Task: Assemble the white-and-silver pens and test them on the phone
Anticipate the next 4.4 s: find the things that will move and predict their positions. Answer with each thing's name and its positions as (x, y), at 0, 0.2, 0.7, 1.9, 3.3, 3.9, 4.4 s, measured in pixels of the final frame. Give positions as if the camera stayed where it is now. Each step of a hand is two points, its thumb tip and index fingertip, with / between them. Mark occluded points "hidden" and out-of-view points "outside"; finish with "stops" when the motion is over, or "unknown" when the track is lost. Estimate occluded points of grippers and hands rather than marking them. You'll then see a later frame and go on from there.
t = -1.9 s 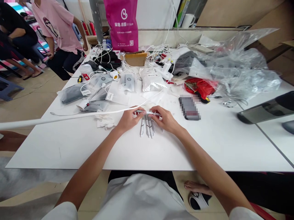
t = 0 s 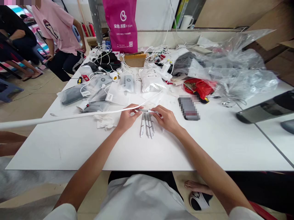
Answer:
white-and-silver pen: (147, 111) (148, 110) (150, 110) (185, 103) (198, 116) (185, 104) (168, 108)
left hand: (143, 110)/(142, 108) (142, 109)/(142, 110) (142, 109)/(141, 110) (145, 112)/(145, 113) (142, 118)/(144, 118) (145, 123)/(145, 119) (140, 120)/(139, 120)
right hand: (152, 113)/(150, 112) (152, 113)/(150, 112) (152, 111)/(153, 116) (204, 90)/(192, 104) (213, 96)/(204, 114) (208, 92)/(195, 105) (163, 114)/(164, 112)

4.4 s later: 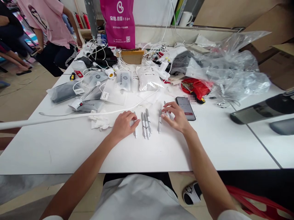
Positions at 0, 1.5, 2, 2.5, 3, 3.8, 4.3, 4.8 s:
white-and-silver pen: (135, 125) (141, 119) (145, 118) (146, 119) (145, 118) (146, 119) (146, 120) (144, 117)
left hand: (137, 120)/(136, 121) (140, 116)/(136, 116) (140, 115)/(141, 114) (138, 116)/(137, 122) (142, 120)/(139, 118) (139, 117)/(136, 122) (142, 121)/(141, 121) (140, 119)/(140, 118)
right hand: (161, 115)/(162, 113) (150, 126)/(147, 117) (150, 122)/(146, 120) (150, 122)/(148, 120) (152, 120)/(149, 120) (152, 120)/(148, 119) (151, 122)/(146, 121) (153, 119)/(149, 117)

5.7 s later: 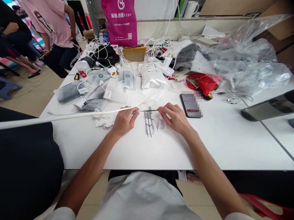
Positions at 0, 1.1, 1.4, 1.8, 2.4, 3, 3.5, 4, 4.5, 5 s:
white-and-silver pen: (148, 111) (148, 113) (148, 117) (153, 115) (145, 109) (147, 108) (146, 109) (147, 109) (145, 112) (144, 112)
left hand: (138, 114)/(139, 111) (142, 116)/(142, 115) (146, 120)/(146, 117) (147, 120)/(148, 118) (143, 115)/(146, 118) (146, 116)/(149, 116) (144, 115)/(147, 117) (145, 115)/(148, 116) (144, 115)/(145, 115) (143, 114)/(144, 115)
right hand: (162, 112)/(158, 111) (159, 114)/(155, 113) (154, 119)/(147, 113) (154, 118)/(159, 99) (144, 108)/(148, 94) (148, 109)/(151, 92) (149, 110)/(150, 93) (162, 100)/(167, 81) (147, 111)/(148, 110) (155, 103)/(155, 105)

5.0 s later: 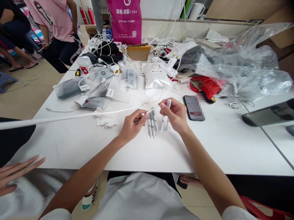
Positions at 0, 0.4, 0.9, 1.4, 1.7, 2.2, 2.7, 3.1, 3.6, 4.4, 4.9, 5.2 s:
white-and-silver pen: (149, 112) (149, 114) (150, 113) (155, 112) (155, 112) (153, 114) (150, 115) (149, 115) (147, 112) (150, 116) stops
left hand: (148, 115)/(148, 116) (149, 116)/(149, 117) (149, 116)/(150, 117) (152, 118)/(151, 119) (152, 118)/(152, 119) (151, 118)/(150, 119) (150, 121)/(153, 117) (151, 120)/(150, 115) (147, 114)/(147, 113) (146, 118)/(147, 115) (147, 121)/(150, 117) (145, 118)/(149, 114)
right hand: (161, 104)/(160, 106) (151, 113)/(151, 113) (154, 110)/(152, 108) (172, 97)/(170, 100) (171, 98)/(167, 102) (161, 104)/(160, 106) (152, 110)/(153, 110) (151, 110)/(155, 109) (150, 113)/(152, 107) (155, 118)/(152, 116) stops

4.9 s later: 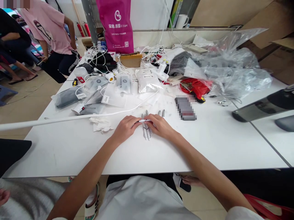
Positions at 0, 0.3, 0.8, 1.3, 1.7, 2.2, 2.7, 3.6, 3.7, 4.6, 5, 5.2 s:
white-and-silver pen: (144, 120) (143, 119) (145, 120) (144, 120) (145, 121) (145, 121) (145, 121) (145, 120) (145, 121) (146, 116) (147, 113) (148, 118)
left hand: (141, 124)/(143, 120) (139, 121)/(142, 117) (140, 122)/(142, 120) (140, 121)/(142, 120) (141, 122)/(143, 121) (141, 122)/(143, 121) (141, 122)/(143, 121) (141, 122)/(142, 120) (142, 122)/(143, 120) (140, 121)/(141, 120) (141, 119)/(144, 124) (147, 125)/(146, 127)
right hand: (146, 123)/(144, 121) (147, 122)/(145, 120) (147, 121)/(146, 120) (147, 122)/(146, 123) (146, 124)/(146, 122) (145, 124)/(146, 122) (146, 123)/(146, 123) (147, 123)/(147, 121) (148, 122)/(148, 124) (159, 108)/(156, 109) (162, 107)/(159, 105) (152, 115)/(150, 117)

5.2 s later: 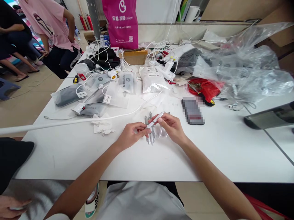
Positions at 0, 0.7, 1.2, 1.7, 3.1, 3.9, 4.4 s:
white-and-silver pen: (153, 123) (189, 109) (189, 109) (178, 120) hidden hidden hidden
white-and-silver pen: (147, 131) (147, 131) (147, 131) (142, 129) (144, 122) (148, 122) (148, 122)
left hand: (152, 130)/(150, 132) (146, 123)/(145, 124) (149, 132)/(151, 129) (146, 130)/(144, 130) (147, 126)/(145, 122) (143, 121)/(137, 129) (144, 124)/(143, 124)
right hand: (158, 120)/(154, 121) (209, 97)/(199, 112) (210, 98)/(195, 111) (175, 125)/(173, 117) (149, 127)/(143, 120) (154, 125)/(149, 123) (154, 125)/(147, 120)

